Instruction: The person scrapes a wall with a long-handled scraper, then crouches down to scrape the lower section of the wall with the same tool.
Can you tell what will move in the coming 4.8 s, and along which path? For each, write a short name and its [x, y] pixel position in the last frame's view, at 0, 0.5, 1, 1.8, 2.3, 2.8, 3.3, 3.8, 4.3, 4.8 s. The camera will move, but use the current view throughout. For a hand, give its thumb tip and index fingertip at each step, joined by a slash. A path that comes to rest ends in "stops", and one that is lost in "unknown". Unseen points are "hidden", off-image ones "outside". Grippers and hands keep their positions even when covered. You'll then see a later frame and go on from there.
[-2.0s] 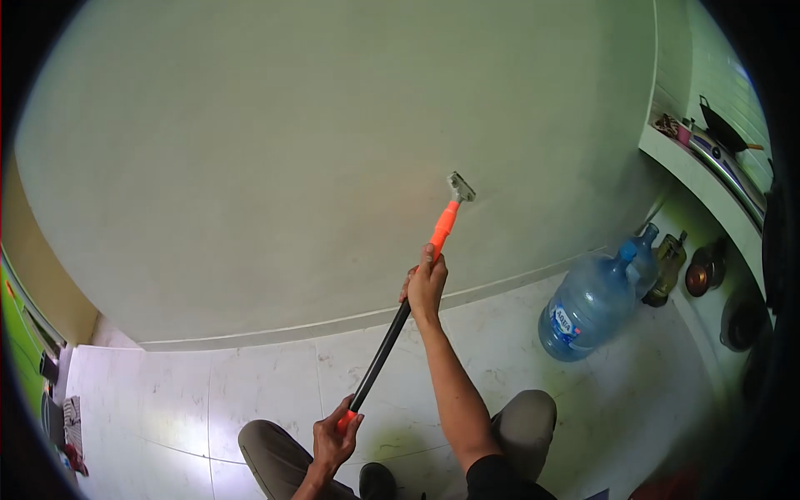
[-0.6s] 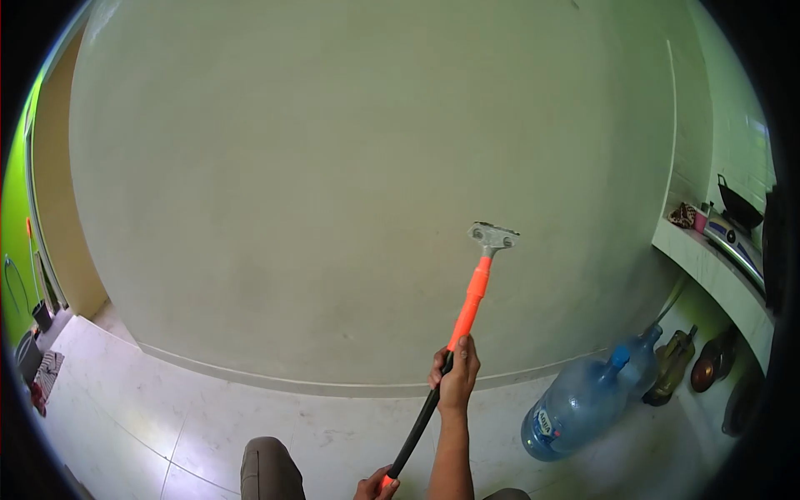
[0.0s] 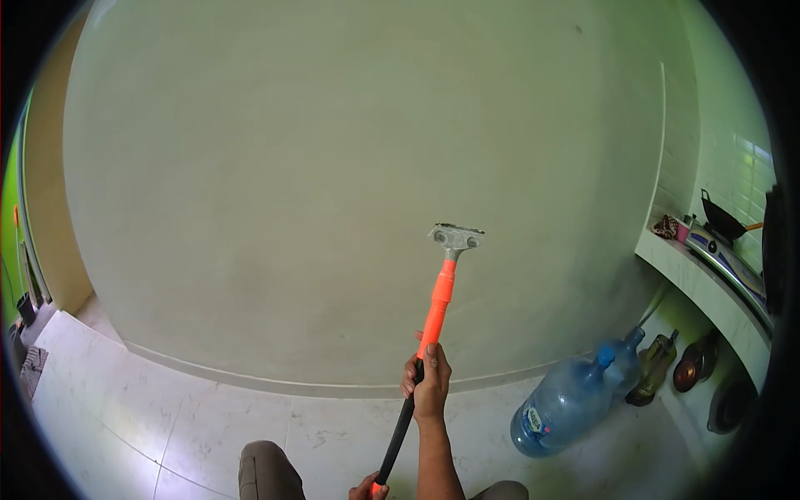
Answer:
long-handled orange and black scraper: [421, 359] [426, 357] [423, 359] [416, 368] [414, 367] [413, 365] [419, 360] [417, 360] [421, 364] [355, 353]
left hand: [374, 483]/[387, 483] [389, 486]/[391, 475] [379, 483]/[390, 477] [388, 488]/[387, 477] [385, 488]/[386, 478] [384, 489]/[386, 479] [393, 487]/[392, 478] [391, 488]/[389, 477] [391, 488]/[385, 473] [378, 484]/[384, 469]
right hand: [437, 344]/[415, 336] [432, 347]/[418, 339] [431, 350]/[416, 339] [431, 348]/[418, 339] [431, 348]/[418, 340] [430, 345]/[418, 341] [429, 345]/[419, 346] [427, 346]/[420, 350] [413, 354]/[408, 341] [341, 385]/[341, 362]

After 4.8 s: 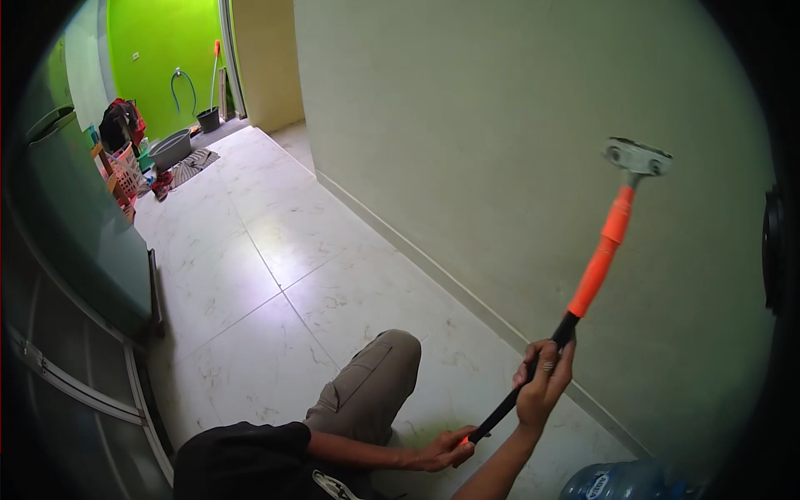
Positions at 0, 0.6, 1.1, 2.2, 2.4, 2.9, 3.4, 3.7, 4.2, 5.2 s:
long-handled orange and black scraper: [574, 316] [474, 280] [469, 238] [472, 256] [500, 282] [496, 274] [525, 309] [460, 248] [493, 293] [501, 309]
left hand: [472, 443]/[487, 433] [475, 214]/[486, 229] [463, 193]/[475, 202] [469, 210]/[477, 224] [496, 227]/[501, 244] [496, 223]/[505, 241] [514, 248]/[528, 266] [455, 204]/[467, 219] [486, 243]/[497, 261] [499, 258]/[508, 277]
right hand: [552, 344]/[564, 318] [462, 344]/[480, 317] [474, 417]/[489, 388] [474, 419]/[484, 401] [487, 457]/[490, 447] [483, 452]/[486, 444] [515, 485]/[512, 483] [483, 401]/[497, 378] [489, 450]/[494, 441] [484, 465]/[489, 459]

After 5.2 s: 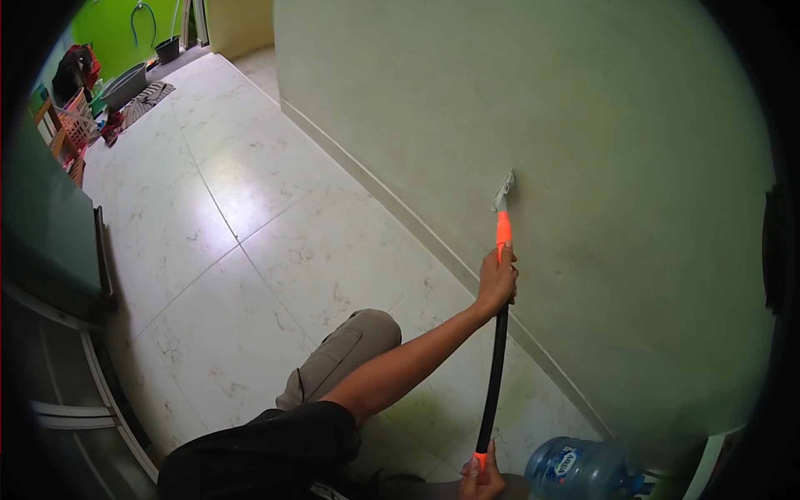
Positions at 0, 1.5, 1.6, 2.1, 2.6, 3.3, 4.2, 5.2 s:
long-handled orange and black scraper: [504, 299] [486, 263] [492, 271] [472, 235] [423, 190] [482, 235] [545, 268] [467, 125]
left hand: [507, 238]/[512, 259] [488, 186]/[493, 204] [492, 196]/[498, 214] [464, 167]/[472, 186] [416, 140]/[427, 158] [478, 168]/[485, 186] [549, 165]/[540, 180] [477, 64]/[484, 71]
right hand: [475, 461]/[478, 453] [461, 444]/[478, 419] [467, 452]/[479, 429] [469, 421]/[485, 394] [443, 361]/[457, 336] [481, 408]/[488, 388] [476, 444]/[493, 411] [439, 426]/[459, 367]

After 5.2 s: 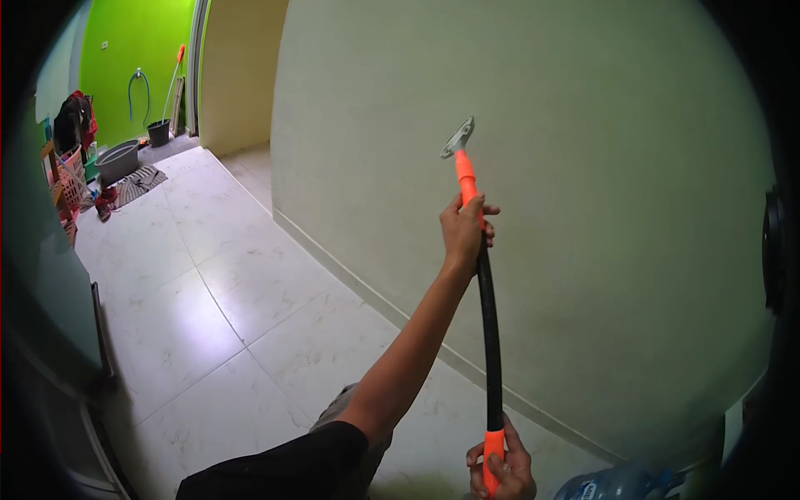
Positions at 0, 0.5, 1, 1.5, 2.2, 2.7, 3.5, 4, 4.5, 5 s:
long-handled orange and black scraper: [481, 244] [457, 255] [459, 223] [450, 232] [441, 247] [467, 254] [490, 291] [505, 307] [512, 319] [516, 313]
left hand: [479, 191]/[481, 194] [461, 198]/[469, 212] [462, 168]/[468, 181] [444, 183]/[452, 201] [432, 205]/[439, 211] [449, 219]/[458, 224] [491, 230]/[500, 245] [496, 237]/[505, 252] [516, 252]/[524, 268] [517, 258]/[524, 273]
right hand: [497, 456]/[497, 416] [426, 435]/[440, 413] [452, 419]/[468, 390] [464, 418]/[480, 387] [465, 428]/[477, 396] [521, 415]/[526, 384] [509, 432]/[497, 437] [497, 434]/[488, 443] [496, 452]/[488, 466] [522, 452]/[510, 468]

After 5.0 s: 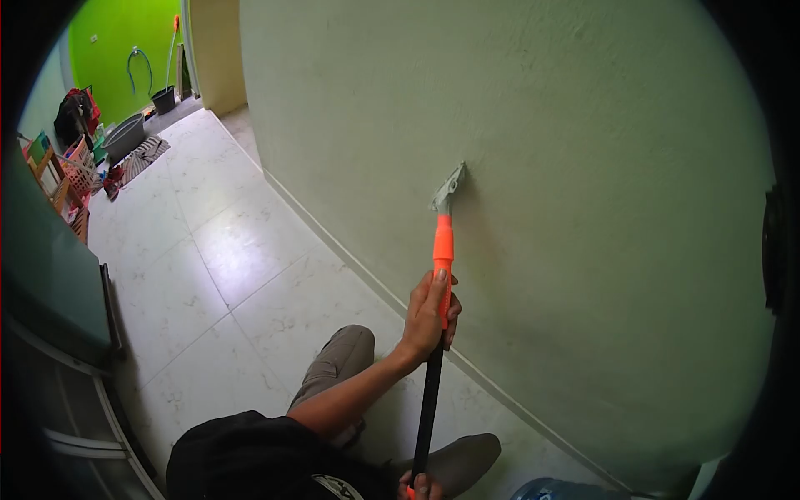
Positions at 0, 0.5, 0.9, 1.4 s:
long-handled orange and black scraper: [439, 334] [457, 363] [443, 348] [454, 356]
left hand: [441, 271]/[457, 287] [455, 289]/[468, 304] [444, 276]/[460, 291] [454, 285]/[466, 299]
right hand: [419, 476]/[406, 484] [414, 486]/[410, 489] [421, 483]/[412, 486] [433, 483]/[419, 488]

